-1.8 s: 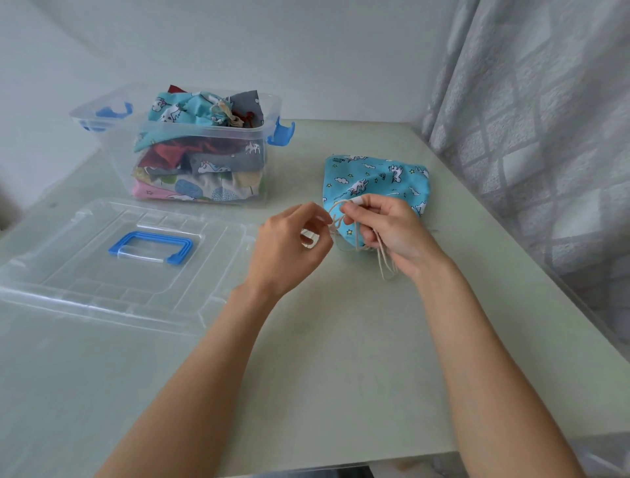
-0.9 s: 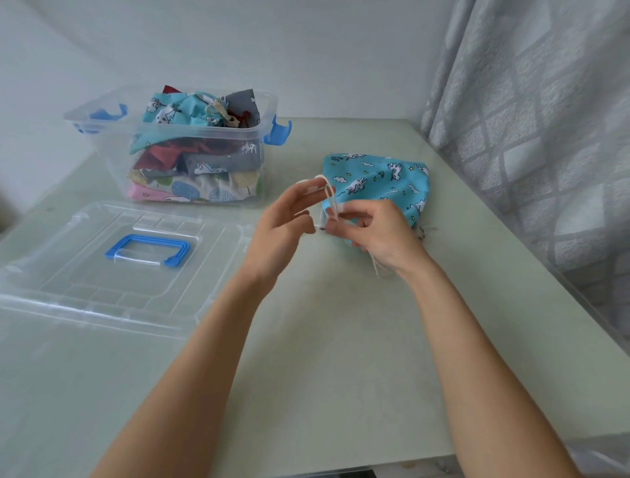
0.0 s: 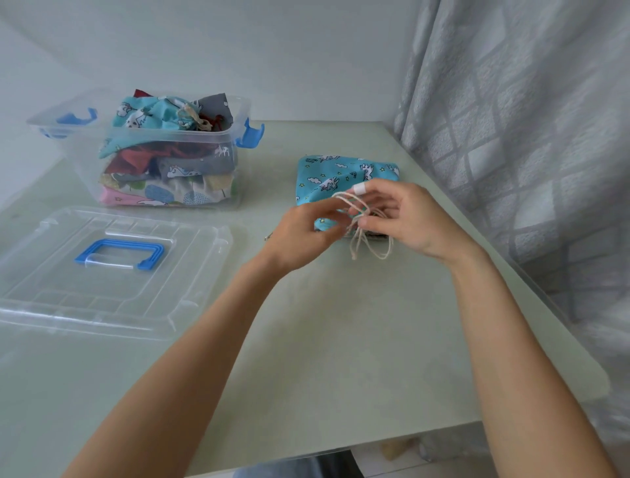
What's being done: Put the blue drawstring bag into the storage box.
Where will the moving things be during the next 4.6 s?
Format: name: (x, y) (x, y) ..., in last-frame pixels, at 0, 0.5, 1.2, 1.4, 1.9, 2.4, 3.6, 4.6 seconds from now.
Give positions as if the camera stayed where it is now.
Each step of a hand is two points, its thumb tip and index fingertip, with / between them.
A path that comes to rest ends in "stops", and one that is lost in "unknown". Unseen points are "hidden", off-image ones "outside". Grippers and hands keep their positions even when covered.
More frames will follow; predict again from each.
left hand: (343, 224)/(358, 212) (338, 221)/(345, 207) (275, 206)/(277, 213) (314, 238)/(307, 240) (308, 242)/(302, 240) (302, 245)/(299, 243) (320, 240)/(338, 217) (346, 225)/(343, 221)
right hand: (355, 225)/(347, 196) (345, 208)/(351, 201) (404, 196)/(405, 197) (405, 200)/(405, 205) (387, 232)/(398, 236) (364, 233)/(368, 242) (332, 221)/(334, 216) (347, 221)/(346, 217)

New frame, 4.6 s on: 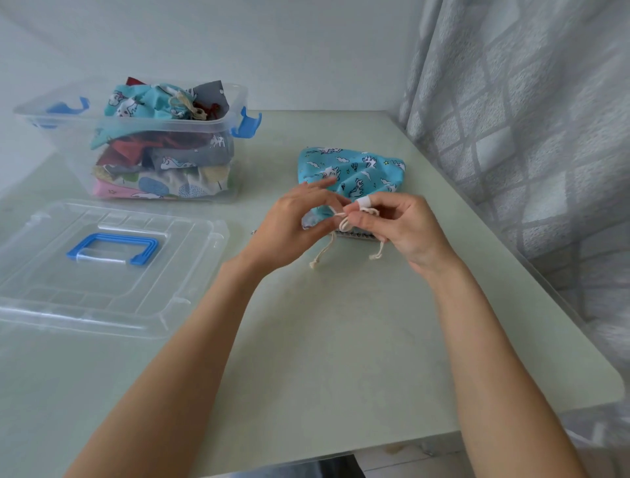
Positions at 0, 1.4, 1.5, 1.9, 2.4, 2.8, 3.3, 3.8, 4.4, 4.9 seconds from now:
blue unicorn-print drawstring bag: (349, 179) (348, 185) (350, 185) (350, 190) (351, 196) (345, 180) (355, 186) (360, 129) (158, 62) (172, 111)
left hand: (346, 218)/(342, 214) (307, 207)/(312, 200) (304, 206)/(309, 203) (291, 216)/(296, 216) (304, 242)/(311, 235) (288, 173)/(297, 166) (322, 176)/(307, 156) (309, 105)/(309, 68) (67, 42)/(65, 4) (158, 110)/(156, 77)
right hand: (346, 214)/(345, 210) (369, 206)/(380, 208) (369, 205)/(381, 210) (379, 224)/(386, 229) (388, 253)/(390, 242) (343, 224)/(343, 202) (365, 171)/(374, 166) (388, 107)/(385, 89) (176, 23)/(185, 6) (177, 123)/(173, 83)

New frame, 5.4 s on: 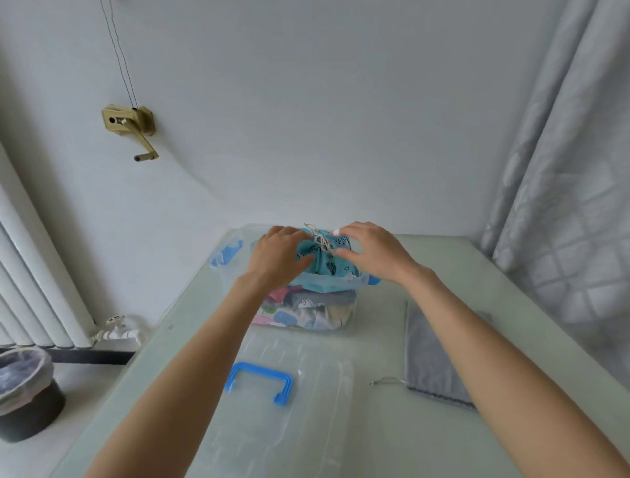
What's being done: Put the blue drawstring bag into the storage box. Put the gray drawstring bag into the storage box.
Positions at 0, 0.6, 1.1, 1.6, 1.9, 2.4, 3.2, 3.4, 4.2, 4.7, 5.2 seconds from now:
blue unicorn-print drawstring bag: (321, 258) (302, 255) stops
gray drawstring bag: (440, 355) (444, 344) (442, 334) (447, 324) (444, 327) (442, 331) (447, 345) (446, 345) (446, 342) stops
left hand: (314, 251)/(313, 232) (405, 389)/(414, 365) (395, 364)/(392, 367) (396, 323)/(413, 331) (382, 334)/(388, 341) (358, 332)/(364, 337) (442, 297)/(449, 298) (425, 289)/(431, 285) (431, 309)/(432, 315) (445, 314)/(448, 317) (437, 311)/(451, 319)
right hand: (336, 247)/(333, 232) (522, 407)/(507, 385) (542, 398)/(542, 399) (558, 344)/(562, 352) (556, 348)/(571, 363) (556, 362)/(580, 374) (433, 319)/(431, 318) (435, 311)/(431, 317) (452, 306)/(453, 312) (470, 308)/(460, 311) (469, 333)/(470, 323)

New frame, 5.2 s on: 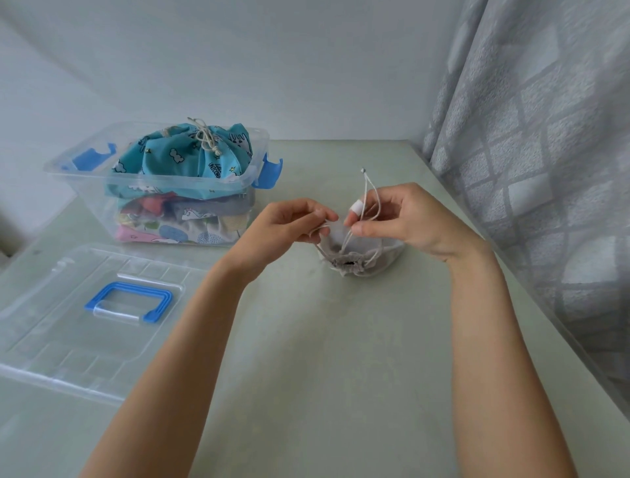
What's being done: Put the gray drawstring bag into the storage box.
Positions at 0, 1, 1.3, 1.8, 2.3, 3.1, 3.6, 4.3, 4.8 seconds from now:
gray drawstring bag: (361, 248) (349, 235) (348, 242) (333, 245) (335, 241) (351, 245) (348, 250) (351, 248) (353, 248)
left hand: (322, 212)/(336, 221) (272, 193)/(272, 198) (280, 194)/(285, 201) (280, 189)/(285, 196) (279, 193)/(285, 199) (333, 260)/(328, 258) (316, 241)/(326, 251) (329, 259)/(342, 235) (334, 239)/(334, 237)
right hand: (352, 234)/(350, 222) (405, 202)/(401, 200) (400, 225)/(399, 216) (335, 255)/(345, 239) (345, 233)/(347, 236) (358, 216)/(352, 220) (352, 234)/(346, 227) (331, 246)/(331, 254) (341, 235)/(344, 256)

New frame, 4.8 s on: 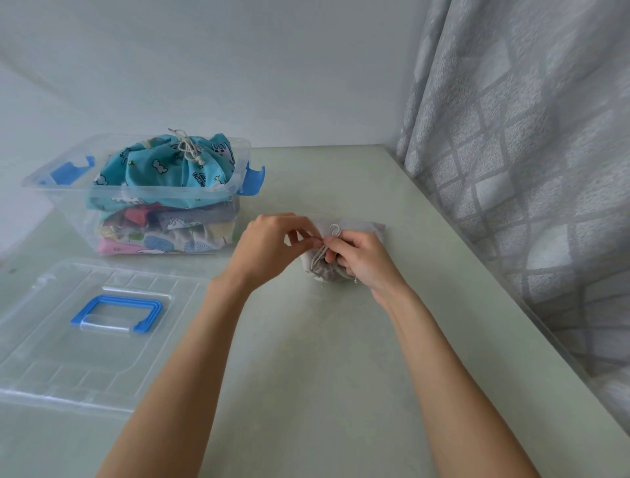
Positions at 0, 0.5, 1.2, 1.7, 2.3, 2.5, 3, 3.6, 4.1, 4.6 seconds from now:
gray drawstring bag: (338, 247) (339, 247) (333, 249) (333, 254) (330, 254) (335, 252) (339, 254) (336, 257) (335, 258) (338, 263)
left hand: (319, 240)/(319, 238) (325, 259)/(322, 252) (323, 249)/(322, 254) (321, 241)/(328, 234) (307, 239)/(304, 240) (302, 241)/(299, 250) (292, 241)/(286, 244) (289, 238)/(287, 250) (291, 248)/(290, 258) (300, 260)/(304, 270)
right hand: (325, 236)/(330, 255) (327, 239)/(321, 246) (334, 241)/(338, 236) (329, 240)/(336, 234) (332, 247)/(341, 247) (342, 249)/(348, 248) (359, 261)/(365, 264) (329, 279)/(340, 267) (343, 281)/(346, 283) (354, 291)/(359, 278)

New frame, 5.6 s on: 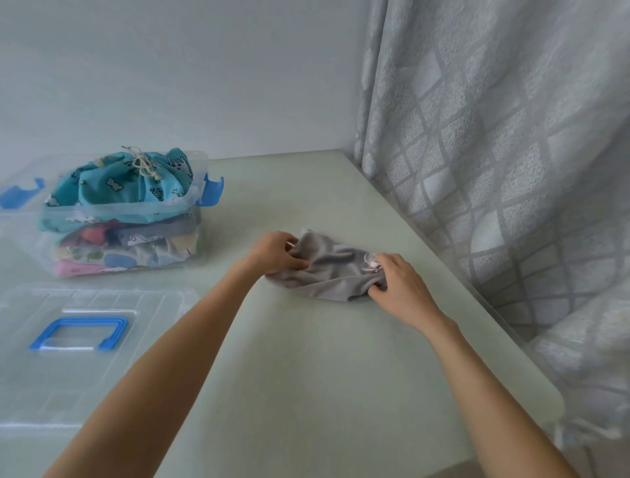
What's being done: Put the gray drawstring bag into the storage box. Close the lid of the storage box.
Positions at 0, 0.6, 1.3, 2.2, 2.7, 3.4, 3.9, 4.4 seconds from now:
blue unicorn-print drawstring bag: (121, 187) (121, 187) (121, 187) (121, 187) (121, 187) (121, 187) (121, 187) (133, 221)
gray drawstring bag: (327, 268) (205, 255) (92, 173) (102, 185) (102, 185) (102, 185) (102, 185) (120, 194)
clear lid with blue handle: (74, 350) (74, 350) (74, 350) (74, 350) (108, 368) (96, 157) (115, 180) (128, 187)
clear storage box with blue latches: (111, 215) (111, 215) (111, 215) (111, 215) (111, 215) (111, 215) (111, 215) (133, 227)
left hand: (307, 265)/(298, 253) (149, 247)/(156, 219) (57, 150)/(47, 124) (26, 309)/(43, 302) outside outside (2, 174)/(6, 168) (7, 197)/(10, 179)
right hand: (373, 283)/(371, 267) (262, 244)/(246, 205) (135, 129)/(146, 138) (146, 321)/(172, 283) (206, 325)/(221, 285) (199, 142)/(212, 129) (193, 163)/(211, 162) (200, 173)/(217, 162)

